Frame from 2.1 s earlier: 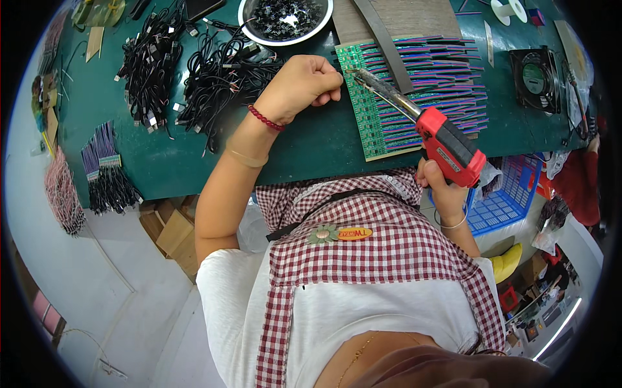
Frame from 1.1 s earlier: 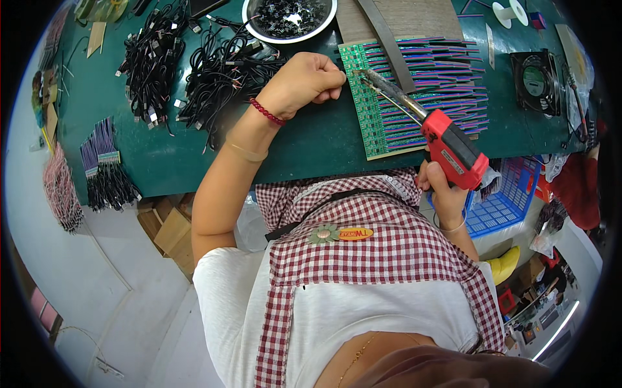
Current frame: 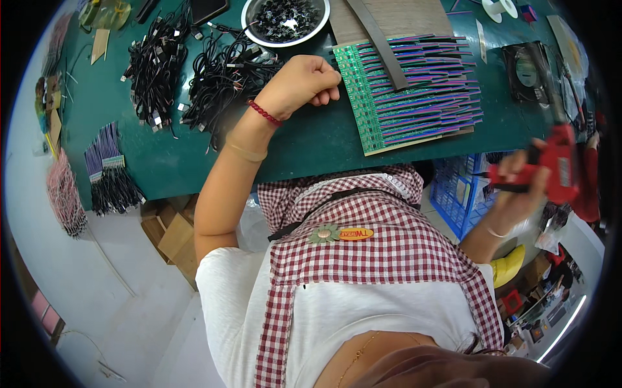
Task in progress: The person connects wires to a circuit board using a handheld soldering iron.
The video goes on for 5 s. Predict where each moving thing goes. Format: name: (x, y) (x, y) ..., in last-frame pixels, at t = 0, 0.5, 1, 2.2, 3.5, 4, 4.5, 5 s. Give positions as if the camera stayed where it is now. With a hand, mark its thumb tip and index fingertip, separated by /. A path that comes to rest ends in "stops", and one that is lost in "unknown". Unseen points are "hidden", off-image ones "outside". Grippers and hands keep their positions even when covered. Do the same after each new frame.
red and black soldering gun: (558, 157) (570, 220) (571, 263) (414, 111) (438, 143) (436, 144) (440, 142) (443, 147)
left hand: (342, 77)/(337, 83) (301, 19)/(290, 15) (299, 14)/(290, 12) (373, 144)/(370, 145) (341, 87)/(338, 91) stops

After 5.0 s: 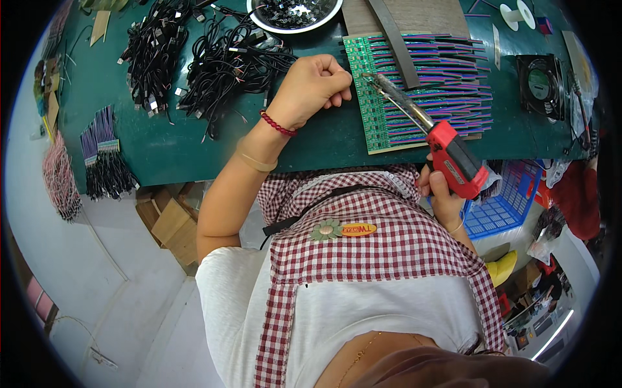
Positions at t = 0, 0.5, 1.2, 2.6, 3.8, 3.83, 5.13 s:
red and black soldering gun: (449, 150) (460, 149) (574, 211) (561, 158) (417, 98) (415, 99) (443, 153)
right hand: (430, 173)/(427, 157) (441, 171)/(439, 147) (564, 213)/(565, 186) (557, 156)/(549, 151) (392, 136)/(404, 115) (390, 139)/(402, 117) (427, 176)/(427, 157)

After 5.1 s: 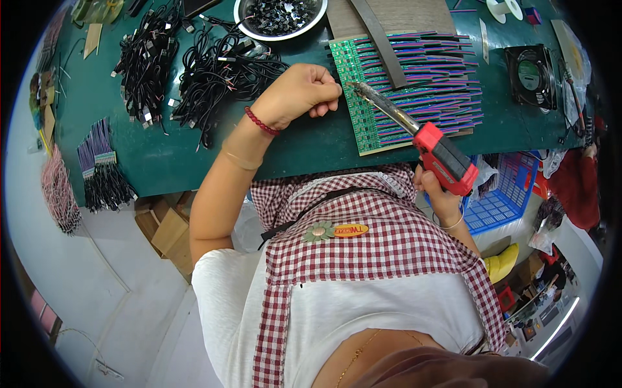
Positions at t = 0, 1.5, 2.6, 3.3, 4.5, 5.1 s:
red and black soldering gun: (435, 150) (432, 157) (446, 158) (477, 150) (434, 127) (438, 159)
left hand: (340, 90)/(332, 96) (342, 89)/(333, 96) (340, 89)/(332, 95) (288, 17)/(280, 13) (356, 135)/(352, 138) (342, 99)/(338, 104)
right hand: (420, 174)/(419, 156) (412, 180)/(416, 166) (423, 177)/(422, 171) (456, 167)/(451, 140) (394, 158)/(403, 130) (421, 181)/(422, 167)

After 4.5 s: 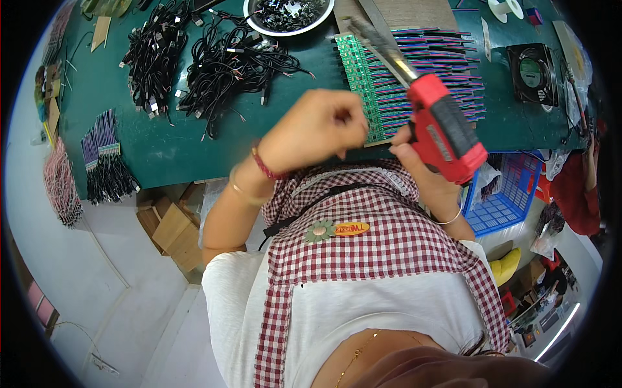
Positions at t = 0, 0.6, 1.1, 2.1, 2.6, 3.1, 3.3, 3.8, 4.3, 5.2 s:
red and black soldering gun: (437, 118) (442, 154) (439, 156) (441, 161) (438, 157) (445, 156) (447, 152) (443, 137) (454, 137) (497, 139)
left hand: (361, 126)/(357, 129) (347, 92)/(344, 97) unknown
right hand: (398, 149)/(407, 122) (425, 175)/(426, 162) (421, 175)/(421, 170) (421, 178)/(423, 172) (419, 176)/(421, 175) (424, 174)/(422, 173) (425, 175)/(425, 174) (428, 156)/(426, 160) (438, 155)/(435, 147) (493, 155)/(480, 134)

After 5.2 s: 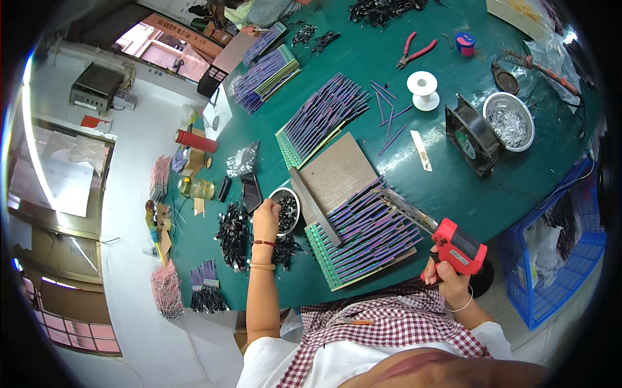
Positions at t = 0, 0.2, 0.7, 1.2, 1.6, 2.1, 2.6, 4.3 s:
red and black soldering gun: (452, 242) (458, 240) (447, 256) (352, 282) (340, 282) (378, 244) (396, 259) (408, 288)
left hand: (277, 205)/(274, 206) (275, 205)/(273, 206) (349, 249)/(349, 247) (333, 300)/(334, 296) (326, 305)/(327, 303) (347, 291)/(347, 293) (326, 262)/(328, 264) unknown
right hand: (442, 263)/(434, 248) (448, 260)/(440, 245) (421, 282)/(429, 259) (339, 304)/(343, 290) (335, 301)/(337, 291) (371, 270)/(376, 254) (378, 281)/(391, 252) (393, 308)/(399, 290)

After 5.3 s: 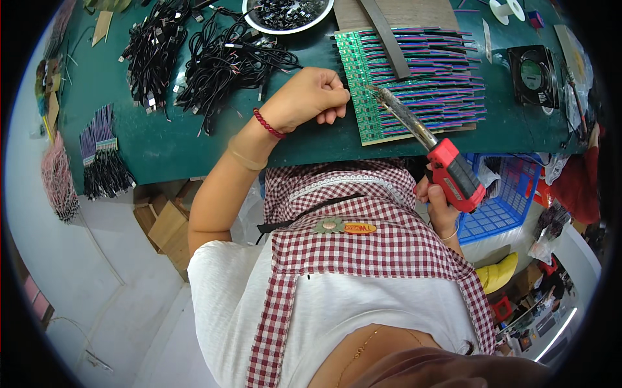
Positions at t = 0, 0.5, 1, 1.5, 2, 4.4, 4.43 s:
red and black soldering gun: (450, 167) (470, 160) (486, 147) (448, 123) (446, 134) (558, 191) (560, 192)
left hand: (350, 95)/(340, 101) (296, 3)/outside (332, 57)/(334, 57) (390, 153)/(393, 145) (354, 122)/(349, 126) (335, 107)/(331, 114) (334, 106)/(330, 113)
right hand: (427, 186)/(423, 185) (449, 179)/(446, 152) (461, 167)/(458, 137) (400, 153)/(419, 118) (408, 154)/(410, 148) (541, 192)/(541, 167) (548, 190)/(548, 167)

